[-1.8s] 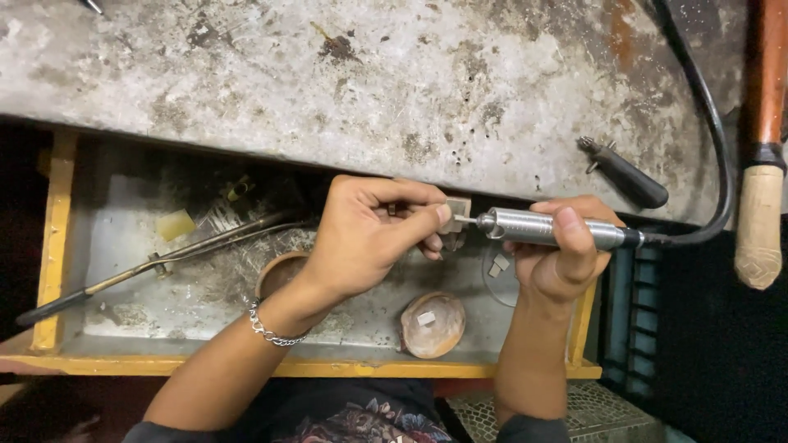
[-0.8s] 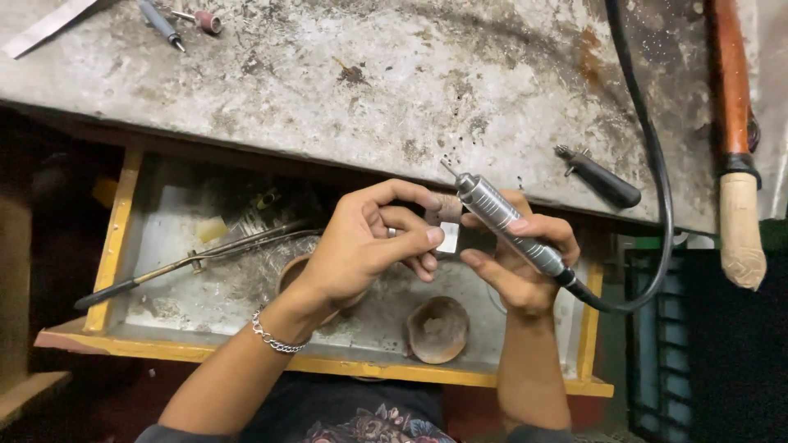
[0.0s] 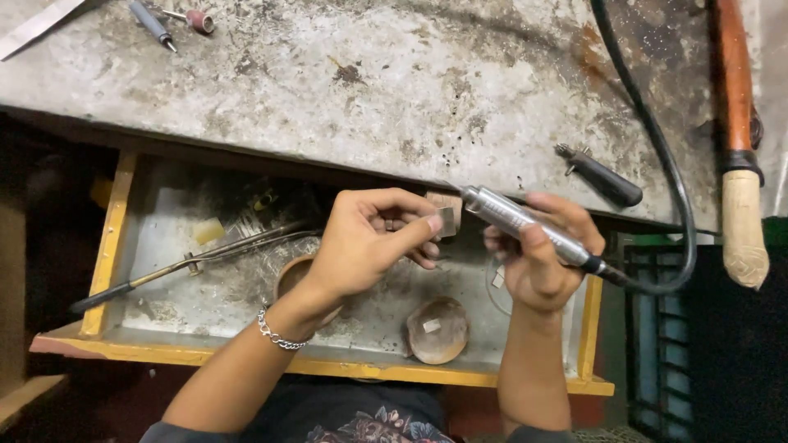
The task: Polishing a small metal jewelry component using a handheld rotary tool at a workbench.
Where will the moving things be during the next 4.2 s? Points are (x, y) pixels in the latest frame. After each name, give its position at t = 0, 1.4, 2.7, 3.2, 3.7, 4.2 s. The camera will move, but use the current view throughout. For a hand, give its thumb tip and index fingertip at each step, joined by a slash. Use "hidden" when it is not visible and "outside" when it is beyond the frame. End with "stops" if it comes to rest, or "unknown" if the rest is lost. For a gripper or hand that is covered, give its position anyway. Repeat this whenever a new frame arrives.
right hand: (529, 226)/(532, 206) (552, 211)/(538, 209) (548, 209)/(535, 208) stops

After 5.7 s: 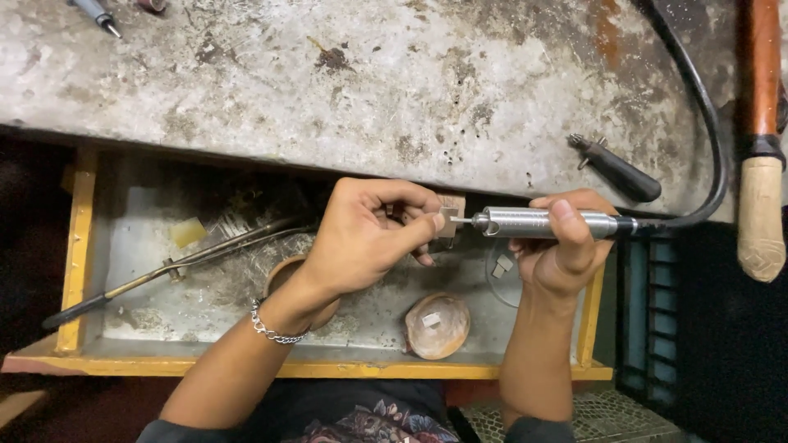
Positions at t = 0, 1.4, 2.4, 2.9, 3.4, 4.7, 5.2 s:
silver rotary tool handpiece with black cable: (544, 223) (546, 235) (541, 243) (551, 256) (561, 270) (694, 324) (662, 302)
small square metal jewelry plate: (447, 223) (449, 279) (398, 322) (439, 325) stops
left hand: (442, 222)/(445, 213) (429, 286)/(445, 288) (398, 331)/(403, 330) (433, 338)/(423, 343) (434, 312)/(446, 305) (508, 272)/(504, 272) (527, 292)/(538, 287)
right hand: (556, 206)/(544, 209) (568, 209)/(551, 220) (561, 221)/(556, 230) unknown

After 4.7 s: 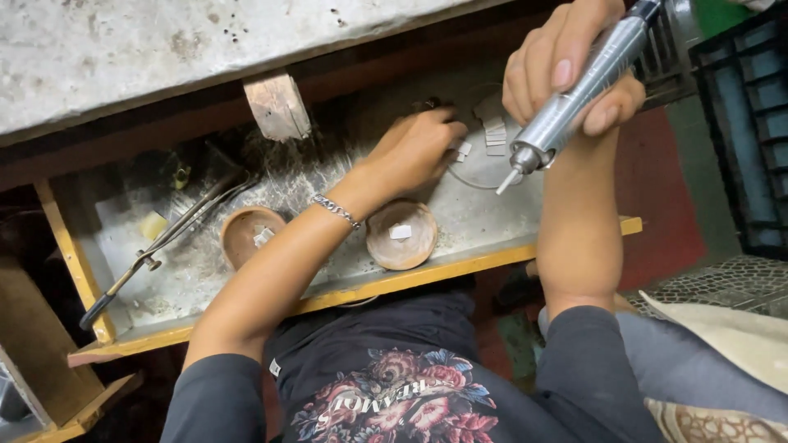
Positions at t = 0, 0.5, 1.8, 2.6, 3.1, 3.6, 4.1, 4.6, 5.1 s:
silver rotary tool handpiece with black cable: (581, 89) (516, 77) (387, 30) (384, 28) (382, 31) (381, 35) (380, 37) (381, 28) (381, 26)
small square metal jewelry plate: hidden hidden (193, 114) (183, 93) (202, 87) (210, 92) (212, 98) (220, 100) (231, 98)
left hand: (447, 146)/(444, 148) (443, 154)/(454, 143) (203, 106)/(187, 76) (204, 87)/(180, 54) (215, 84)/(200, 70) (218, 88)/(216, 82) (224, 94)/(217, 69) (239, 101)/(228, 71) (245, 103)/(246, 71)
right hand: (590, 125)/(564, 84) (527, 112)/(500, 61) (332, 26)/(321, 20) (335, 28)/(326, 19) (333, 38)/(325, 22) (332, 45)/(322, 29) (331, 62)/(331, 29) (333, 43)/(332, 22) (333, 36)/(333, 18)

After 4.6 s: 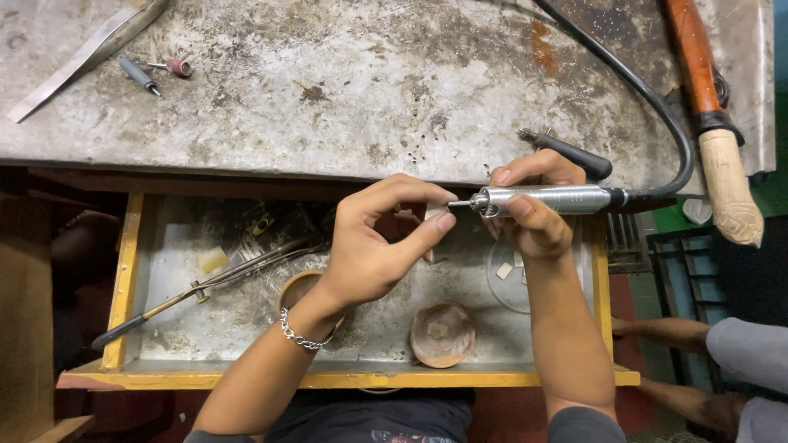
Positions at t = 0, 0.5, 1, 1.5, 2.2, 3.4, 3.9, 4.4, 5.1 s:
silver rotary tool handpiece with black cable: (544, 199) (543, 197) (538, 202) (537, 205) (526, 207) (550, 190) (554, 187) (579, 240) (551, 236)
small square metal jewelry plate: (436, 212) (433, 210) (430, 210) (436, 207) (420, 198) (415, 195) (427, 216) (449, 253) (462, 252)
left hand: (449, 217)/(453, 198) (445, 217)/(450, 196) (447, 211)/(452, 197) (448, 206)/(452, 195) (417, 180)/(435, 189) (411, 199)/(412, 179) (425, 234)/(427, 194) (435, 256)/(451, 236) (454, 267)/(461, 241)
right hand: (509, 197)/(503, 181) (510, 193)/(503, 178) (496, 205)/(502, 185) (496, 207)/(501, 187) (480, 204)/(488, 184) (518, 182)/(504, 169) (542, 188)/(518, 161) (503, 267)/(565, 223) (478, 238)/(518, 217)

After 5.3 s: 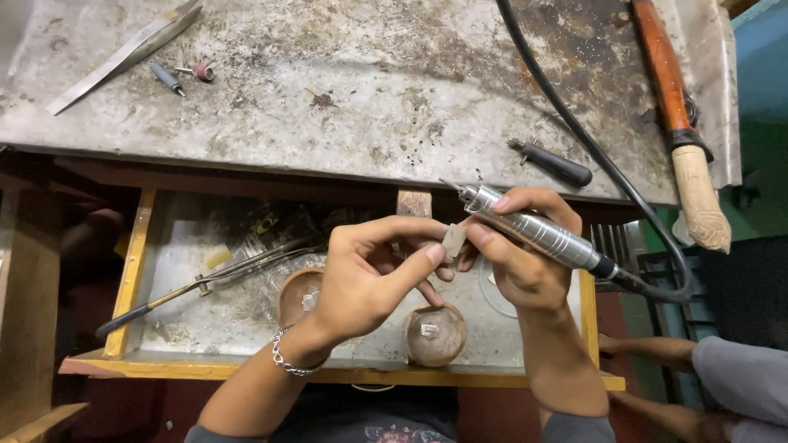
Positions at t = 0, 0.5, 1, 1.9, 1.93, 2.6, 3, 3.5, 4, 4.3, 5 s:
silver rotary tool handpiece with black cable: (532, 228) (538, 217) (530, 190) (534, 187) (535, 187) (533, 187) (534, 189) (524, 190) stops
small square metal jewelry plate: (453, 240) (435, 212) (433, 197) (421, 164) (421, 164) (414, 160) (428, 184) (422, 188) (420, 187) (423, 191) (426, 198)
left hand: (440, 250)/(452, 231) (425, 209)/(433, 195) (427, 197)/(430, 179) (412, 167)/(419, 154) (413, 167)/(419, 154) (406, 163)/(411, 155) (419, 189)/(422, 180) (415, 189)/(419, 179) (414, 188)/(419, 178) (417, 189)/(422, 179) (422, 197)/(423, 188)
right hand: (472, 228)/(502, 211) (513, 202)/(504, 194) (509, 176)/(510, 179) (513, 174)/(514, 178) (514, 174)/(514, 178) (514, 173)/(512, 176) (515, 173)/(514, 179) (502, 173)/(508, 179) (505, 175)/(510, 182) (504, 180)/(509, 187) (504, 177)/(512, 190)

